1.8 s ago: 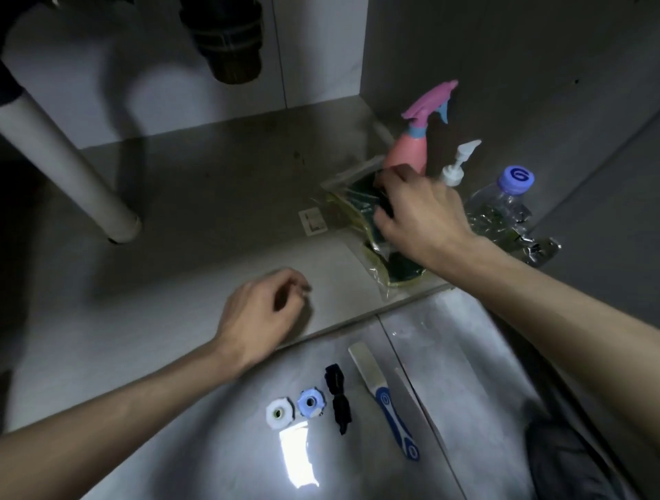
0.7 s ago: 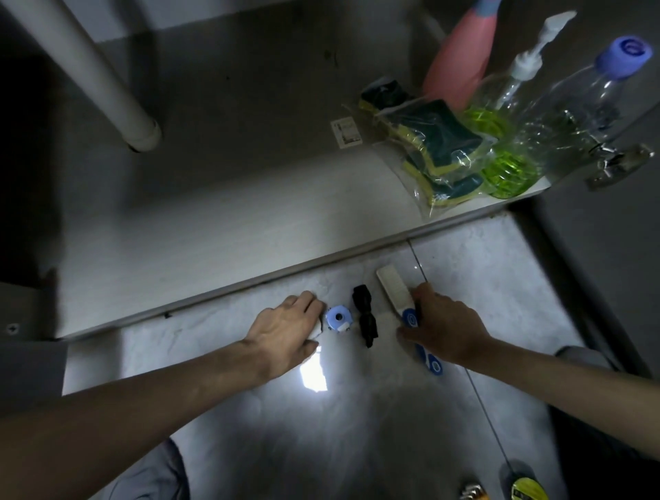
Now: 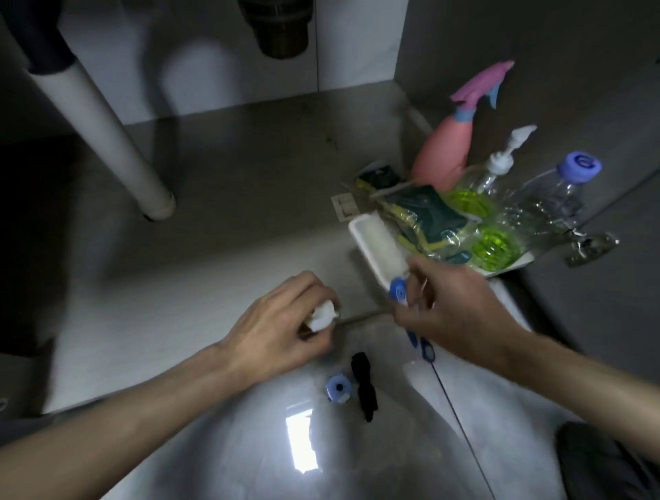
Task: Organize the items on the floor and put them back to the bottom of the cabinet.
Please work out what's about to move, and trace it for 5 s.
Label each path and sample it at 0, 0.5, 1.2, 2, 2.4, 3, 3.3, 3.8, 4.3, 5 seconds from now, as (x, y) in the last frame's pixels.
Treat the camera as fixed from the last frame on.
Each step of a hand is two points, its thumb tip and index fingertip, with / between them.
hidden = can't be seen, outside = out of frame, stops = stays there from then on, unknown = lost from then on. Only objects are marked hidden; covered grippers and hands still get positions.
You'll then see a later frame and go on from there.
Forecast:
green and yellow sponge in plastic bag: (427, 216) (434, 204) (420, 208) (434, 213) stops
blue and white scrub brush: (395, 283) (383, 235) (387, 242) stops
white round plastic fitting: (322, 315) (298, 260) (316, 244) (331, 238) (333, 234) (335, 229) (336, 232) stops
blue round plastic fitting: (339, 388) (339, 388) (339, 388) (335, 392) (356, 302) (348, 262) stops
black bundled strap: (364, 386) (364, 386) (364, 386) (364, 386) (364, 386) (364, 386) (365, 388) (365, 351) (357, 244) (369, 258)
left hand: (328, 323)/(334, 302) (310, 269)/(307, 249) (325, 252)/(323, 238) (339, 248)/(335, 233) (338, 244)/(337, 227) (337, 240)/(334, 220) (334, 239)/(332, 222) (321, 238)/(326, 223) (297, 246)/(307, 238) outside
right hand: (399, 311)/(415, 295) (387, 247)/(395, 234) (425, 235)/(425, 205) (346, 393)/(334, 380) (358, 322)/(348, 288) (352, 273)/(350, 245) (363, 374)/(380, 384) (369, 373)/(382, 369) (360, 238)/(382, 226) (384, 325)/(375, 303)

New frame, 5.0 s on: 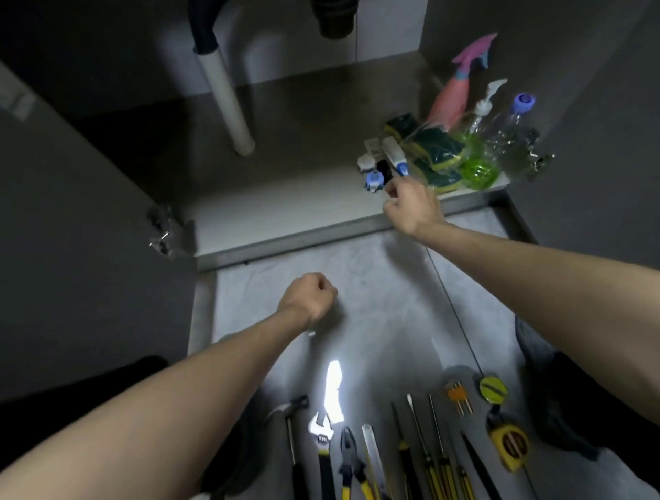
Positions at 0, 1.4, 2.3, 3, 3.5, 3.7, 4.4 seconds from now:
black claw hammer: (292, 448) (277, 456) (288, 296) (213, 197) (216, 200) (215, 197) (215, 202)
adjustable wrench with black handle: (324, 454) (319, 469) (353, 327) (273, 195) (271, 201) (271, 199) (235, 201)
left hand: (328, 290)/(332, 296) (283, 488)/outside (291, 323)/(287, 332) (213, 207)/(209, 217) (219, 222)/(212, 222) (218, 216)/(215, 219) (211, 232)/(211, 237)
right hand: (394, 204)/(389, 194) (317, 467)/(330, 459) (356, 340)/(348, 344) (276, 212)/(275, 208) (284, 218)/(281, 211) (279, 221)/(282, 212) (234, 223)/(248, 214)

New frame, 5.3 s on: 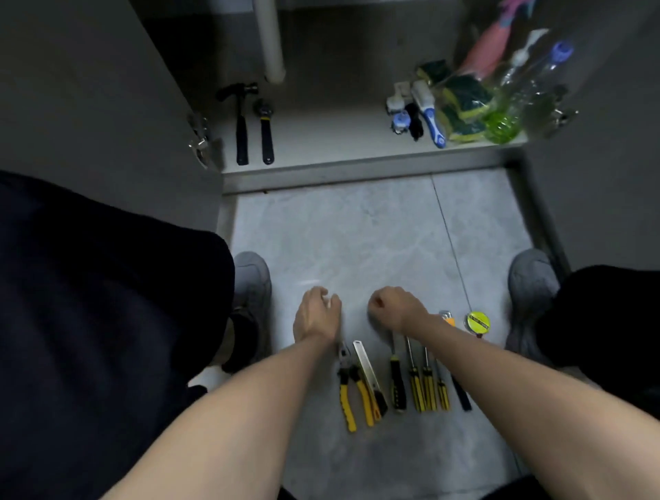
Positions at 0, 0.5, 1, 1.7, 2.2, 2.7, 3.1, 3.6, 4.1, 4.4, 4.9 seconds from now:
yellow-handled pliers: (351, 383) (355, 380) (346, 377) (324, 306) (291, 153) (237, 135) (237, 142) (235, 152) (275, 133) (297, 115) (288, 118)
yellow and black utility knife: (369, 379) (379, 388) (377, 379) (372, 304) (367, 186) (282, 124) (277, 128) (264, 130) stops
left hand: (333, 296)/(327, 294) (363, 379)/(341, 380) (349, 380)/(334, 378) (332, 312)/(321, 325) (300, 166)/(290, 180) (245, 148)/(228, 157) (244, 152)/(228, 162) (242, 157)/(227, 166) (283, 131)/(265, 135) (305, 116)/(288, 120) (297, 128)/(285, 125)
right hand: (376, 305)/(374, 313) (381, 389)/(385, 382) (371, 377)/(379, 375) (365, 314)/(374, 318) (363, 197)/(368, 199) (283, 139)/(291, 140) (280, 132)/(288, 136) (261, 132)/(274, 138) (338, 156)/(339, 169) (371, 213)/(371, 225) (360, 220)/(363, 235)

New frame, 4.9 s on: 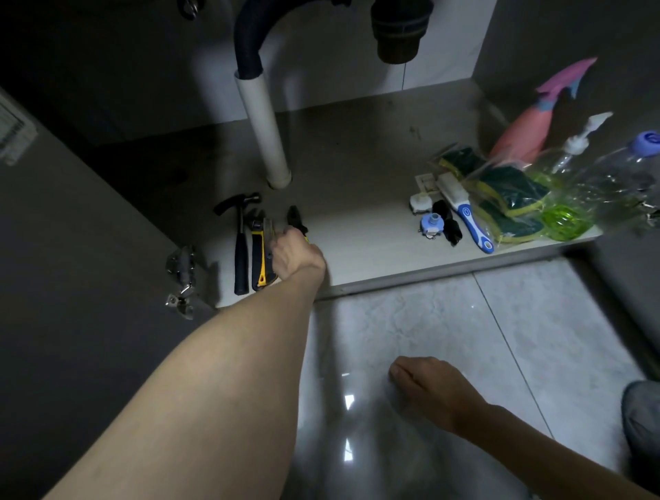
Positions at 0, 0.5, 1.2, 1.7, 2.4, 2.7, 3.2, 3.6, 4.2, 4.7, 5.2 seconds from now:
screwdriver with thick black and yellow grip: hidden hidden outside outside (391, 388) (346, 254) (330, 251) (331, 242) (319, 248) (315, 235) (315, 235)
yellow flathead screwdriver: outside outside outside outside outside (433, 371) (378, 251) (372, 240) (364, 239) (336, 239) (347, 254)
left hand: (306, 245)/(292, 241) (386, 372)/(386, 362) outside outside (368, 348)/(355, 359) (345, 250)/(330, 254) (334, 240)/(324, 241) (336, 234)/(321, 245) (317, 229)/(307, 242) (301, 312)/(300, 329) (374, 442)/(360, 449)
right hand: (397, 367)/(405, 389) (476, 481)/(481, 492) outside outside (439, 481)/(456, 491) (415, 364)/(426, 365) (371, 253)/(381, 257) (360, 241)/(377, 234) (361, 250)/(370, 241) (332, 249)/(341, 243) (428, 344)/(425, 355)

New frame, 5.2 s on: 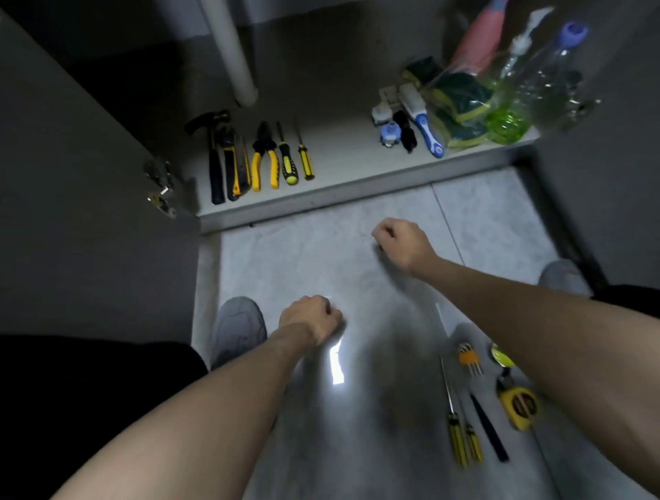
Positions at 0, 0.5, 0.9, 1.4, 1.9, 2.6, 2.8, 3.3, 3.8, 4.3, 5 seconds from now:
yellow Phillips screwdriver: (453, 416) (453, 416) (449, 414) (410, 392) (357, 299) (328, 146) (326, 148) (318, 157) (316, 154) stops
small yellow screwdriver: (469, 428) (469, 428) (490, 436) (483, 431) (437, 342) (365, 142) (355, 146) (354, 150) (349, 149) (329, 146) (330, 148)
left hand: (336, 310)/(326, 318) (439, 425)/(427, 428) (473, 422)/(441, 421) (418, 408)/(407, 406) (357, 310)/(353, 309) (329, 135)/(314, 126) (325, 140)/(318, 131) (315, 141)/(310, 133) (312, 132)/(303, 133) (290, 188)/(287, 205) (368, 340)/(358, 349)
right hand: (380, 233)/(378, 243) (508, 439)/(501, 439) (496, 444)/(488, 434) (475, 431)/(479, 429) (428, 349)/(436, 350) (364, 146)/(370, 150) (354, 153)/(360, 155) (350, 161)/(358, 153) (349, 161)/(354, 150) (330, 157)/(333, 147) (455, 292)/(455, 297)

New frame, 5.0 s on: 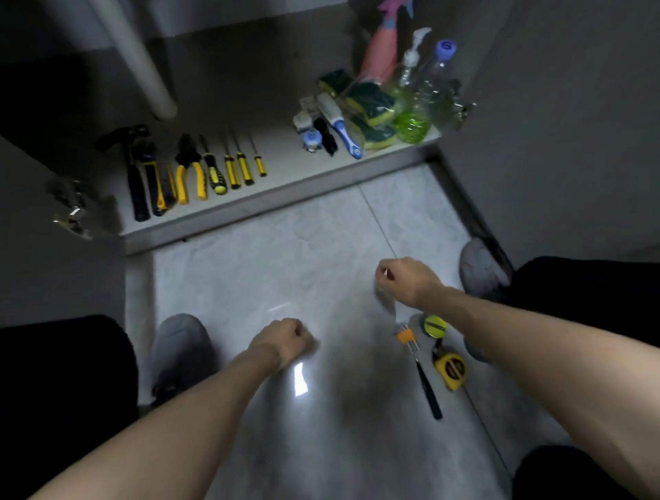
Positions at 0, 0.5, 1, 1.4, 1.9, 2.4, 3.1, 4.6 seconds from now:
black tweezers: (428, 389) (428, 389) (424, 380) (413, 365) (311, 229) (267, 149) (265, 158) (265, 158)
hex key set in orange holder: (406, 337) (406, 337) (411, 346) (370, 341) (247, 229) (212, 155) (226, 142) (280, 126)
left hand: (311, 335)/(303, 346) (386, 384)/(375, 390) (403, 350)/(419, 328) (368, 346)/(369, 339) (244, 232)/(249, 228) (205, 155)/(212, 160) (227, 147)/(229, 147) (335, 164)/(333, 162)
right hand: (384, 277)/(384, 283) (455, 386)/(465, 371) (422, 402)/(429, 386) (407, 386)/(414, 383) (309, 240)/(311, 232) (267, 153)/(277, 145) (275, 153)/(272, 158) (376, 247)/(370, 246)

